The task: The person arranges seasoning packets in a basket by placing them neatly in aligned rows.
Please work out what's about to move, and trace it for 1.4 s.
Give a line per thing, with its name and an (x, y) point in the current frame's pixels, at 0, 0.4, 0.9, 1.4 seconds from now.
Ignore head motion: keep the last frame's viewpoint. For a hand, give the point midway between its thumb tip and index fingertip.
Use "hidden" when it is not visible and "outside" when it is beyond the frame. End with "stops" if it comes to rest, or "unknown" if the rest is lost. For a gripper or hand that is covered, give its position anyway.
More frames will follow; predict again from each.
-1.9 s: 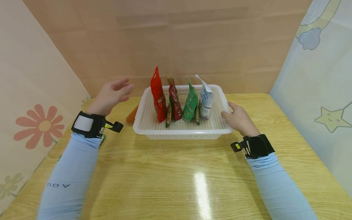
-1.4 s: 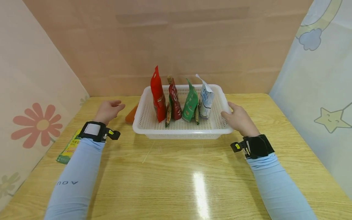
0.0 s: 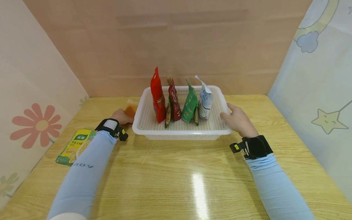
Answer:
clear packet of orange sauce: (131, 109) (120, 108) (106, 90) (133, 87)
left hand: (132, 120) (122, 111) (109, 91) (138, 90)
right hand: (226, 108) (226, 108) (226, 108) (236, 98)

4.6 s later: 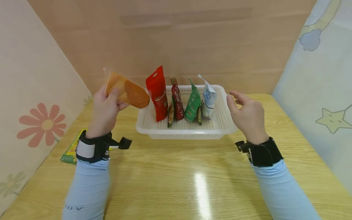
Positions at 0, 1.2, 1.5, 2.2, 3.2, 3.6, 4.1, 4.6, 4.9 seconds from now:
clear packet of orange sauce: (127, 90) (151, 97) (155, 102) stops
green and yellow soup packet: (73, 150) (73, 150) (73, 150) (73, 150) (73, 150) (73, 150) (73, 150) (73, 150) (84, 153)
left hand: (121, 81) (153, 88) (159, 95) (159, 104) (159, 106) (152, 98) (118, 95) (87, 124) (83, 136)
right hand: (233, 94) (230, 101) (230, 102) (229, 102) (229, 104) (230, 103) (239, 101) (235, 106) (233, 107)

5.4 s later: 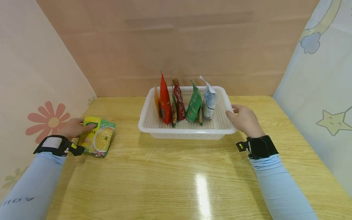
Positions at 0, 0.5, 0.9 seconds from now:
green and yellow soup packet: (97, 137) (109, 112) (135, 107)
left hand: (90, 124) (99, 101) (126, 94)
right hand: (233, 108) (234, 107) (228, 99)

